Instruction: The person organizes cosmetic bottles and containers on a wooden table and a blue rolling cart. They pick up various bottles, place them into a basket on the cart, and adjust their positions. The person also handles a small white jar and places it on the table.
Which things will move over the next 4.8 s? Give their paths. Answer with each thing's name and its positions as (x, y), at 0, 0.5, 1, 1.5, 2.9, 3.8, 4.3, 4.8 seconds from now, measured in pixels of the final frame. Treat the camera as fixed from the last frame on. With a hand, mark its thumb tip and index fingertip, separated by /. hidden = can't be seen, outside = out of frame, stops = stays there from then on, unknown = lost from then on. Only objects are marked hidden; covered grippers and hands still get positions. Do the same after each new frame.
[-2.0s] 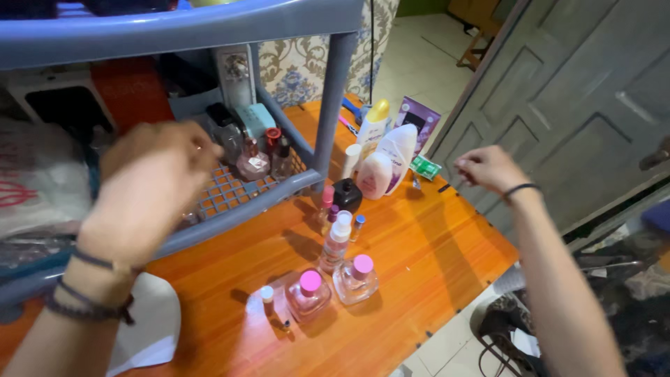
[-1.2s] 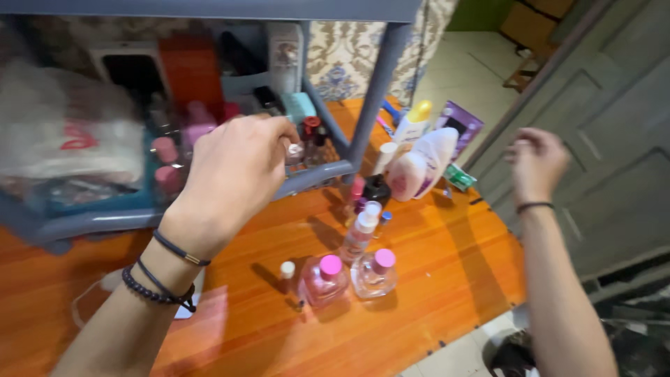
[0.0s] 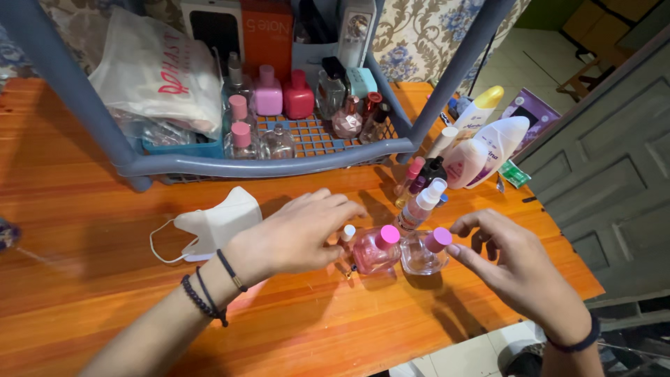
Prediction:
small red vial with white cap: (347, 242) (342, 227) (396, 176) (377, 82) hidden hidden hidden hidden
tiny thin sample vial with dark cap: (347, 272) (347, 272) (347, 272) (347, 272) (347, 272) (347, 272) (347, 272) (378, 226)
left hand: (343, 251)/(360, 219) (343, 235)/(343, 220) (380, 176)/(400, 121) (319, 88)/(297, 30) (321, 115)/(325, 99) (320, 111)/(332, 103) (339, 160)/(358, 153) (317, 172)/(331, 170)
right hand: (449, 249)/(457, 234) (435, 241)/(438, 222) (391, 169)/(396, 160) (388, 50)/(392, 37) (365, 99)/(366, 88) (411, 101)/(398, 92) (433, 203)/(422, 182) (356, 287)/(363, 275)

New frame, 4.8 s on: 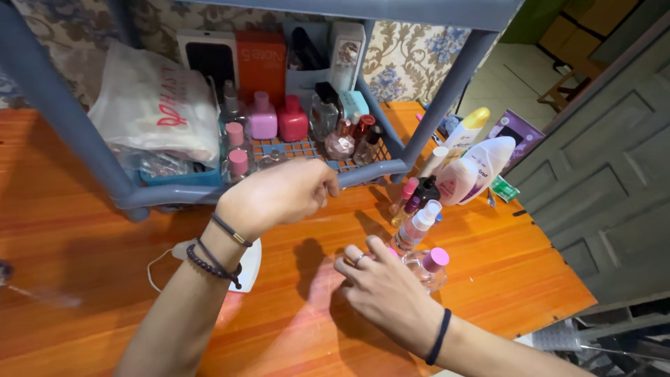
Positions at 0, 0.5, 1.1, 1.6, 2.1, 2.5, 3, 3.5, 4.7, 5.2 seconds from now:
tiny thin sample vial with dark cap: (381, 244) (415, 187) (373, 116) hidden hidden hidden hidden hidden hidden hidden
left hand: (319, 193)/(332, 190) (295, 163)/(304, 161) (296, 157)/(302, 153) (276, 144)/(282, 143) (287, 147)/(293, 141) (293, 146)/(298, 137) (294, 145)/(301, 139) (300, 142)/(308, 137) (432, 209)/(438, 194) (434, 207)/(447, 173)
right hand: (359, 305)/(366, 292) (385, 235)/(379, 227) (381, 106)/(377, 105) (369, 99)/(370, 99) (364, 100)/(366, 102) (356, 104)/(357, 102) (352, 116)/(348, 113) (354, 100)/(349, 99) (447, 213)/(443, 199) (468, 234)/(467, 216)

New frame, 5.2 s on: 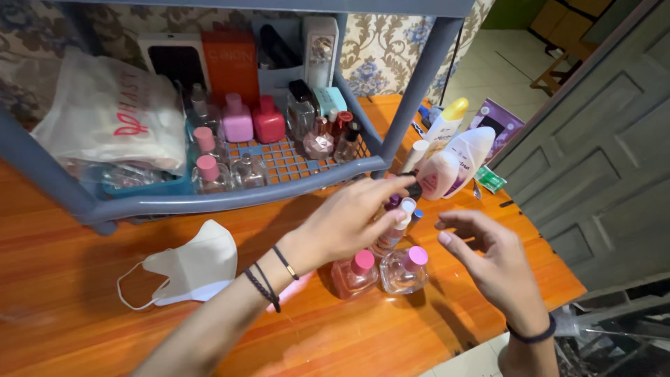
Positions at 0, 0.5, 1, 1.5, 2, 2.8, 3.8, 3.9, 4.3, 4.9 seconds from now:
clear glass perfume bottle with light pink cap: (404, 271) (399, 274) (447, 261) (391, 230) (354, 179) (354, 182) (240, 118) (235, 120) (218, 138) (219, 142)
left hand: (400, 216)/(413, 178) (368, 196)/(387, 176) (308, 152)/(325, 130) (378, 287)/(399, 176) (386, 230)/(357, 152) (381, 226)/(366, 178) (159, 134)/(173, 115) (161, 134)/(173, 116) (177, 134)/(182, 116) (176, 133)/(182, 115)
right hand: (443, 239)/(442, 220) (399, 300)/(411, 249) (457, 293)/(461, 233) (418, 249)/(404, 182) (400, 220)/(393, 146) (396, 208)/(389, 151) (261, 141)/(257, 97) (254, 141)/(251, 102) (247, 155)/(245, 127) (252, 158)/(238, 128)

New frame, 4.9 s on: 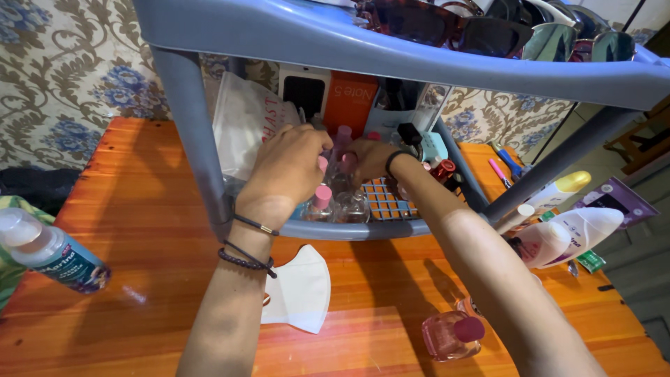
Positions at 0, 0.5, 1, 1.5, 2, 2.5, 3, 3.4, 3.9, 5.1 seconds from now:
pink glass perfume bottle with bright pink cap: (451, 335) (451, 335) (451, 335) (451, 335) (451, 338) (416, 292) (458, 227) (456, 217) (446, 196) (418, 174)
left hand: (319, 163)/(327, 147) (320, 164)/(330, 149) (323, 186)/(342, 158) (382, 233)/(395, 208) (465, 372)/(458, 348) (398, 322)/(450, 275) (443, 267)/(476, 210) (458, 264)/(470, 190) (458, 239)/(457, 176) (346, 218)/(346, 187)
right hand: (356, 189)/(344, 157) (368, 183)/(353, 172) (366, 176)/(352, 168) (411, 158)/(397, 137) (559, 252)/(532, 212) (505, 328)/(435, 273) (428, 261)/(498, 223) (428, 252)/(506, 223) (433, 243)/(486, 187) (407, 192)/(436, 156)

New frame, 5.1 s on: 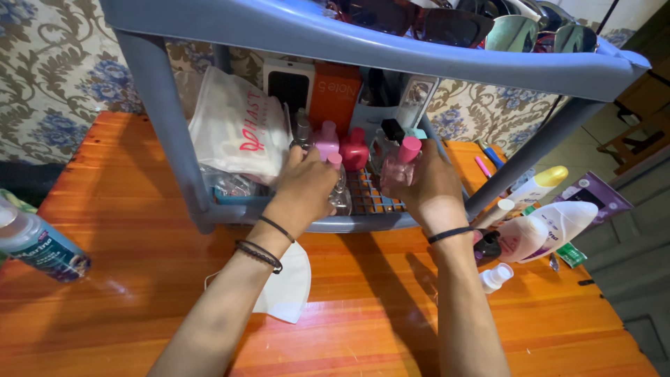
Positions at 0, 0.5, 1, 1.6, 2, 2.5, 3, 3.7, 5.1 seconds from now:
pink glass perfume bottle with bright pink cap: (400, 170) (408, 166) (411, 170) (408, 174) (403, 176) (386, 186) (380, 188) (395, 183) (343, 194)
clear capless glass bottle: (339, 199) (345, 199) (342, 201) (342, 202) (345, 198) (346, 200) (340, 200) (363, 195) hidden
left hand: (328, 212)/(328, 182) (338, 212)/(337, 183) (346, 215)/(340, 187) (339, 216)/(338, 187) (339, 211)/(340, 185) (341, 213)/(344, 187) (336, 212)/(334, 188) (359, 204)/(356, 187) (325, 170)/(327, 164)
right hand: (386, 186)/(414, 151) (390, 190)/(419, 150) (394, 193)/(426, 156) (397, 195)/(425, 151) (390, 196)/(417, 161) (377, 209)/(398, 171) (374, 209)/(393, 173) (387, 203)/(407, 166) (344, 216)/(352, 188)

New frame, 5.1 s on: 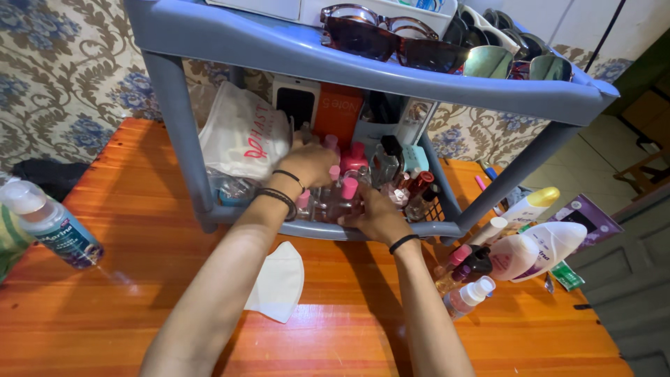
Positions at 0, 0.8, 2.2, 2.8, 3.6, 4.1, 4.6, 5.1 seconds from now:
pink glass perfume bottle with bright pink cap: (343, 202) (331, 206) stops
dark purple bottle with black cap: (476, 262) (476, 262) (476, 262) (476, 262) (476, 262) (478, 258) (488, 257) (496, 217)
left hand: (327, 179)/(330, 173) (329, 180)/(330, 178) (366, 173)/(365, 170) (355, 197)/(354, 175) (383, 202)/(402, 178) (357, 176)/(359, 177) (351, 203)/(359, 182) (352, 208)/(359, 187)
right hand: (343, 223)/(352, 197) (340, 211)/(345, 192) (433, 338)/(434, 318) (410, 343)/(412, 324) (509, 284)/(519, 266) (475, 273)/(477, 243) (487, 276)/(491, 239) (490, 240)/(487, 190)

